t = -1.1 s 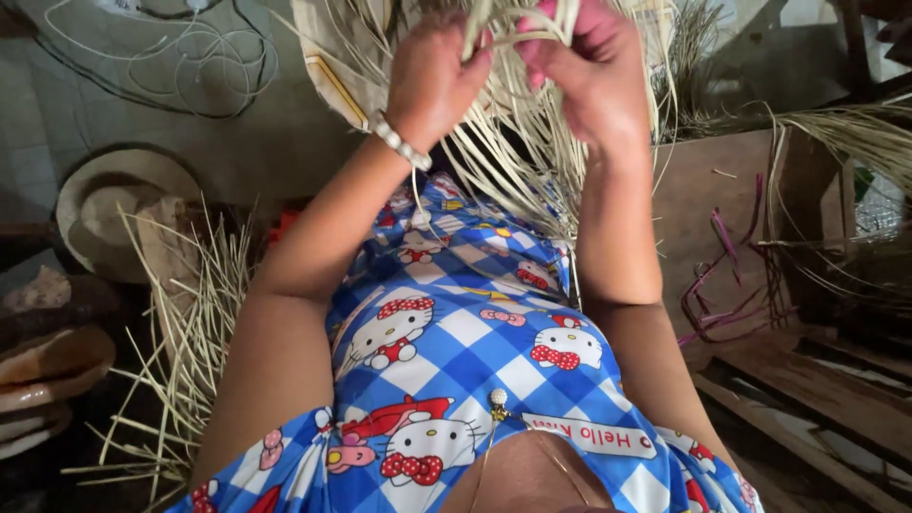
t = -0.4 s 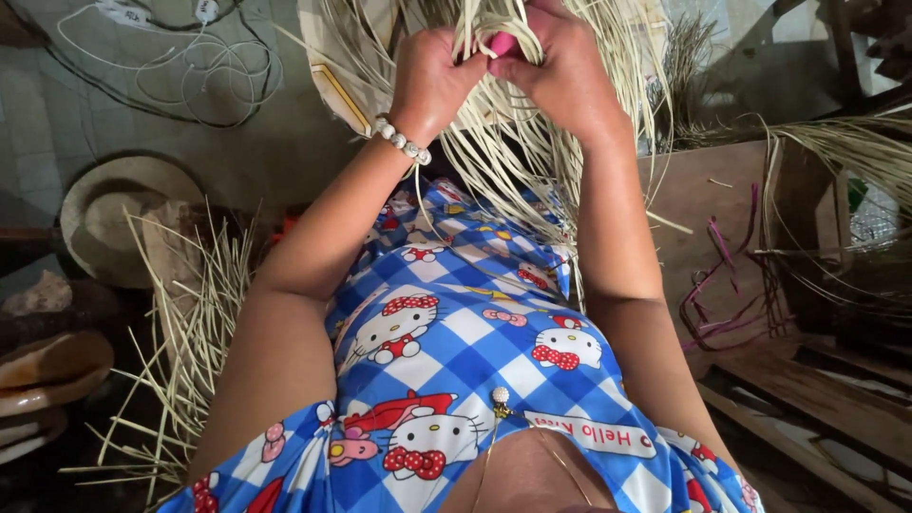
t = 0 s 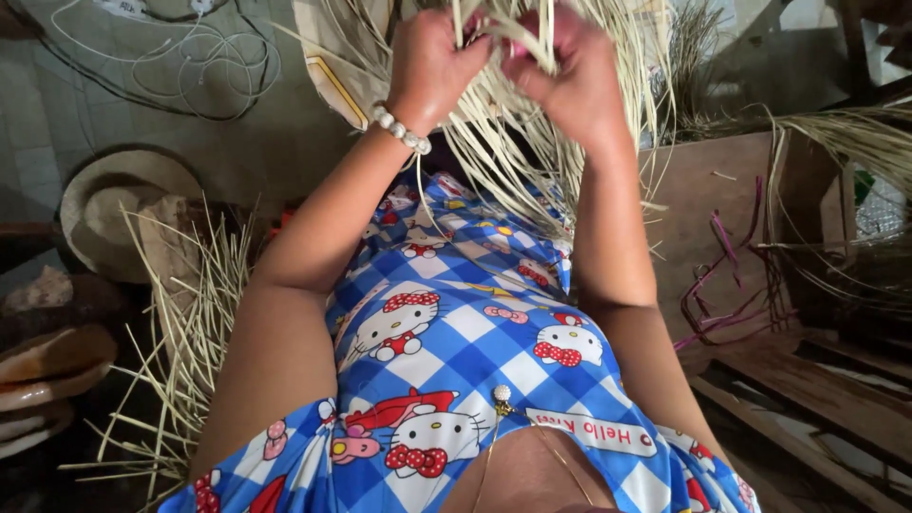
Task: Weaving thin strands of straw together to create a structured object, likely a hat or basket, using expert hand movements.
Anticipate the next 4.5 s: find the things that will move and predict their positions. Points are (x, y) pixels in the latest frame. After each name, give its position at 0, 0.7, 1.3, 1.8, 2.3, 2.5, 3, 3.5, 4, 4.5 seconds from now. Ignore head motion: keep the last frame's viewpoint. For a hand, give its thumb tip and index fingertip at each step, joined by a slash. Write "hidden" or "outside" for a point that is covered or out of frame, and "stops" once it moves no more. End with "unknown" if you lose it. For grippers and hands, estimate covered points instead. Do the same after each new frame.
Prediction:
left hand: (500, 31)/(484, 54) (497, 46)/(489, 41) (494, 42)/(479, 54) (490, 40)/(478, 48) (505, 53)/(468, 74) (503, 50)/(463, 71) (508, 54)/(478, 79) (502, 63)/(489, 71) (498, 52)/(487, 58) (498, 56)/(480, 59)
right hand: (511, 59)/(506, 49) (467, 79)/(497, 37) (530, 46)/(534, 38) (502, 68)/(504, 69) (522, 41)/(529, 39) (530, 42)/(527, 41) (517, 46)/(518, 37) (513, 65)/(505, 52) (504, 91)/(503, 82) (535, 53)/(532, 47)

